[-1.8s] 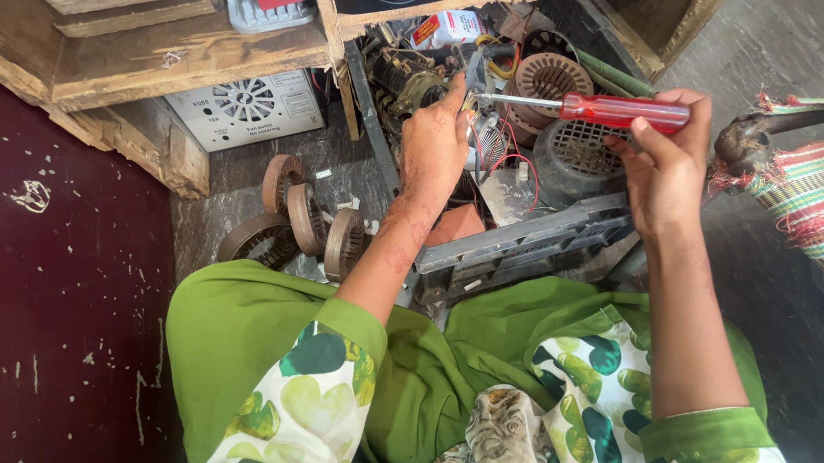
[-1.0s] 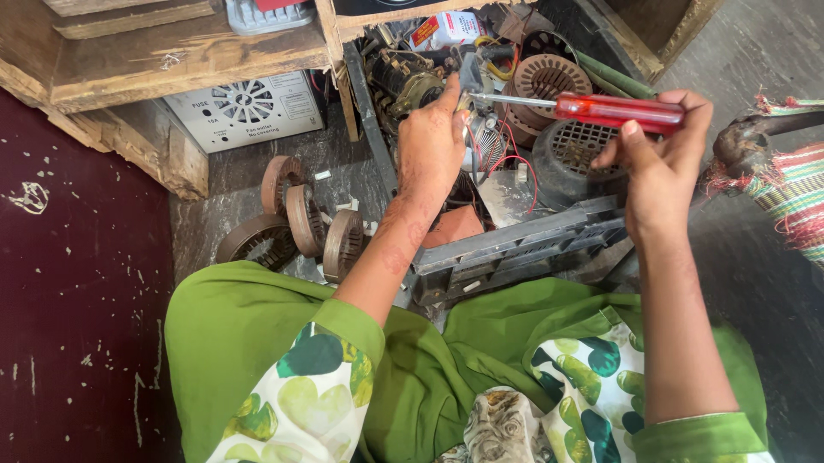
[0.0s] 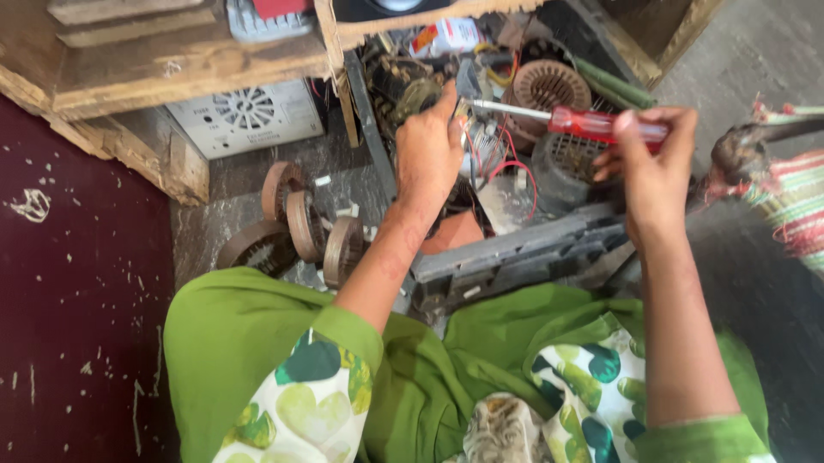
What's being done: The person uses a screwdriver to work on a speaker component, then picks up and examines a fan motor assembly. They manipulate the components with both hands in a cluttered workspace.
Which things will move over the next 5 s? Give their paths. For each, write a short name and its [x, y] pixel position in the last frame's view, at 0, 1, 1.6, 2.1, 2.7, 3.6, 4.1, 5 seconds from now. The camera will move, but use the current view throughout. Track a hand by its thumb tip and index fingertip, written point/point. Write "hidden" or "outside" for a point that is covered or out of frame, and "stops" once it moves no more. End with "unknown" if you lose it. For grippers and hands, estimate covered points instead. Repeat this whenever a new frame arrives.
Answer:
red-handled screwdriver: [573, 122] [557, 137] [552, 140] [573, 141] [550, 185] [548, 197] [546, 199] [539, 195]
small speaker in gray frame: [461, 96] [458, 100] [454, 110] [442, 125] [447, 133] [267, 177] [285, 202] [272, 185]
left hand: [464, 117]/[454, 76] [458, 121]/[446, 82] [454, 117]/[442, 86] [425, 114]/[407, 88] [414, 115]/[404, 97] [224, 179]/[218, 173] [254, 180]/[238, 180] [476, 176]/[471, 117]
right hand: [627, 114]/[646, 114] [588, 157]/[612, 131] [617, 123]/[619, 132] [648, 132]/[652, 138] [582, 161]/[601, 162] [590, 172]/[604, 173] [588, 175]/[601, 178] [577, 172]/[590, 177]

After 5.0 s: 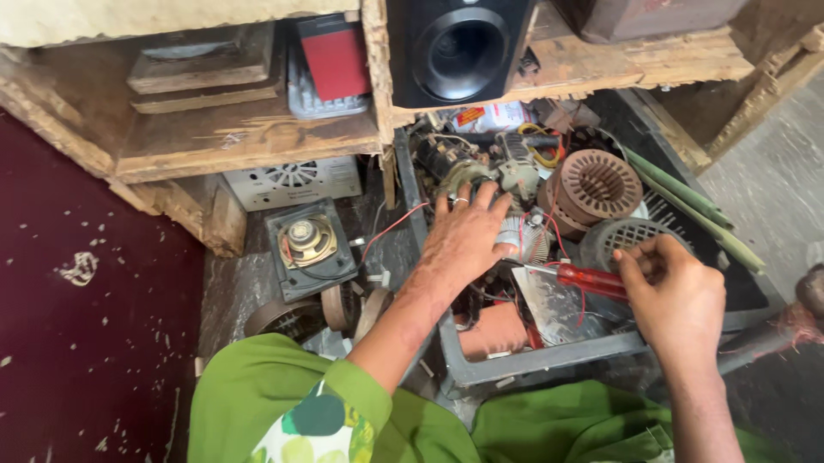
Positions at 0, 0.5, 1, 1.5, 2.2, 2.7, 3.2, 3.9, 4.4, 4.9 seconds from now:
red-handled screwdriver: [579, 277] [578, 276] [578, 277] [576, 277] [567, 274] [560, 286] stops
cooling fan with finned heatsink: [518, 239] [518, 239] [518, 238] [525, 230] [536, 227] [532, 225] [533, 230] [534, 229] [529, 224] [520, 213]
left hand: [513, 248]/[511, 189] [511, 237]/[524, 192] [509, 253]/[519, 207] [517, 251]/[532, 215] [525, 231]/[532, 213] [520, 225]/[530, 209] [526, 233]/[536, 213] [514, 210]/[526, 201] [513, 206]/[513, 198] [500, 191]/[504, 182]
right hand: [620, 255]/[635, 261] [609, 255]/[624, 261] [605, 258]/[621, 264] [607, 258]/[619, 263] [584, 261]/[602, 265] [568, 214]/[567, 196] [554, 226]/[548, 210] [575, 224]/[554, 216] [557, 217]/[557, 196] [526, 232]/[531, 245]

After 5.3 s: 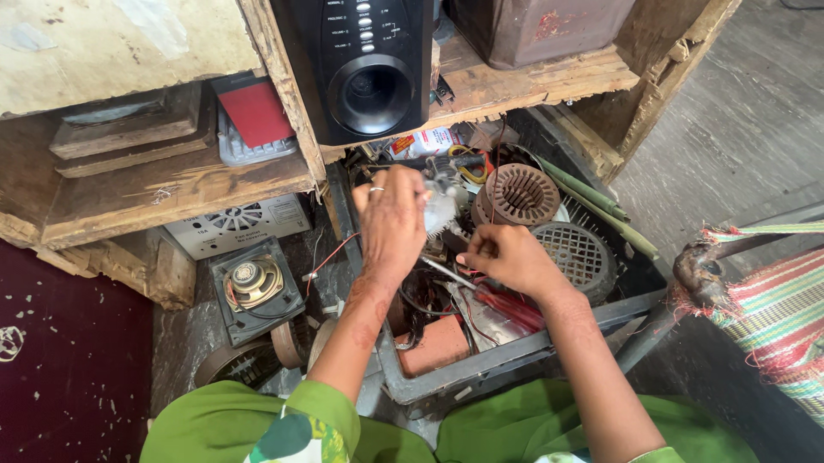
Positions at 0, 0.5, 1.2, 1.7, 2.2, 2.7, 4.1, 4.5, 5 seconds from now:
cooling fan with finned heatsink: [435, 208] [461, 213] [473, 209] [466, 209] [469, 209] [477, 212] [495, 204] [500, 203] [497, 196]
left hand: [419, 194]/[421, 184] [448, 222]/[459, 215] [475, 236]/[453, 195] [474, 236]/[436, 163] [482, 249]/[431, 158] [489, 260]/[453, 160] [502, 246]/[466, 166] [505, 244]/[469, 165] [499, 232]/[468, 160]
right hand: [463, 260]/[476, 255] [454, 258]/[481, 222] [507, 222]/[502, 182] [500, 219]/[500, 182] [509, 218]/[503, 179] [519, 211]/[511, 176] [528, 194]/[534, 176] [533, 194]/[538, 174] [531, 186]/[548, 158]

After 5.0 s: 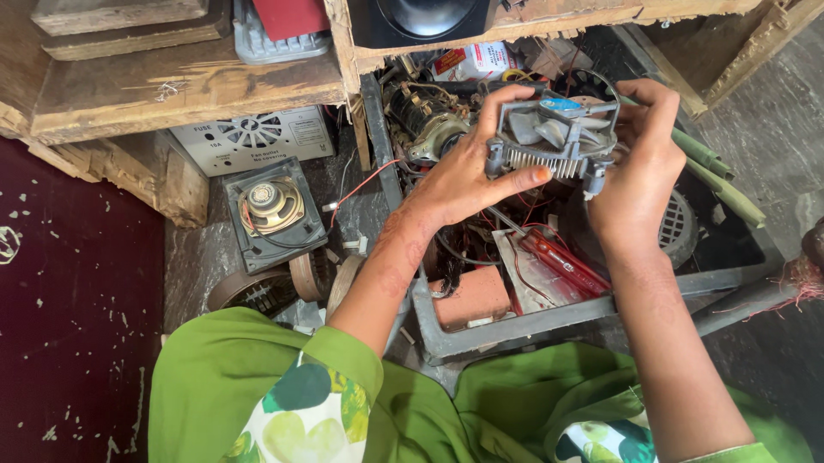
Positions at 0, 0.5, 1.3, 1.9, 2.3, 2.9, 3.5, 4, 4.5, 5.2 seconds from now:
cooling fan with finned heatsink: [554, 138] [546, 150] [525, 128] [518, 121] [519, 121] [527, 129] [521, 124] stops
left hand: [552, 180]/[526, 90] [548, 203]/[533, 94] [522, 186]/[528, 95] [522, 177]/[512, 93] [519, 176]/[511, 92] [527, 189]/[519, 102] [525, 182]/[516, 101] [524, 178]/[509, 99] [523, 179]/[510, 101] [525, 182]/[528, 96]
right hand: [596, 129]/[627, 94] [558, 140]/[592, 104] [599, 149]/[584, 127] [599, 167]/[575, 136] [577, 168]/[559, 130] [593, 172]/[570, 160] [588, 166]/[580, 119] [614, 169]/[590, 164] [604, 168]/[593, 128] [597, 170]/[571, 125]

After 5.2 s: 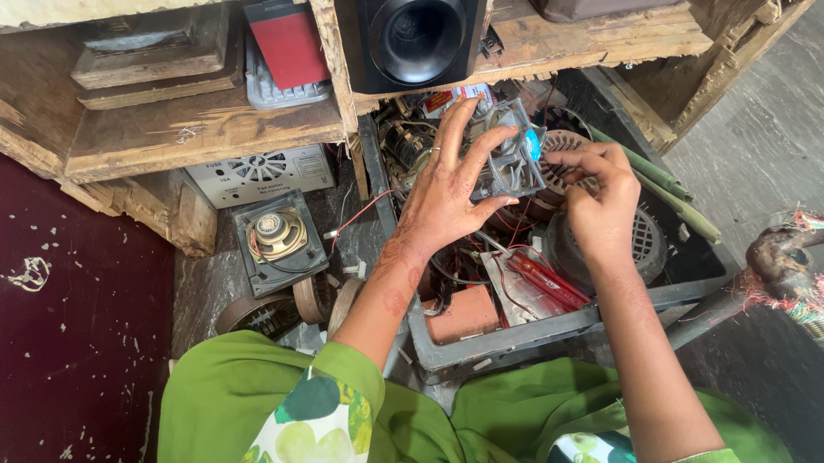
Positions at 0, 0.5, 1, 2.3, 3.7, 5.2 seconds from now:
right hand: [579, 194]/[552, 154] [583, 192]/[562, 180] [565, 197]/[549, 156] [559, 201]/[542, 163] [578, 199]/[569, 173] [576, 198]/[570, 179]

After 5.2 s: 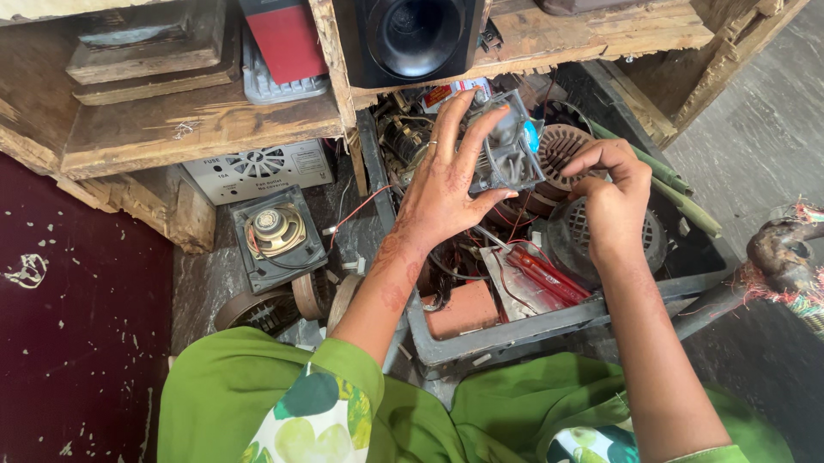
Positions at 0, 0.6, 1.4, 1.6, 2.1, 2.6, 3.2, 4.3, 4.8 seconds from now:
right hand: [575, 193]/[569, 174] [560, 196]/[544, 148] [549, 199]/[537, 149] [548, 199]/[536, 149] [582, 186]/[577, 172] [590, 184]/[594, 163] [560, 196]/[544, 147] [547, 198]/[538, 149] [544, 202]/[533, 148]

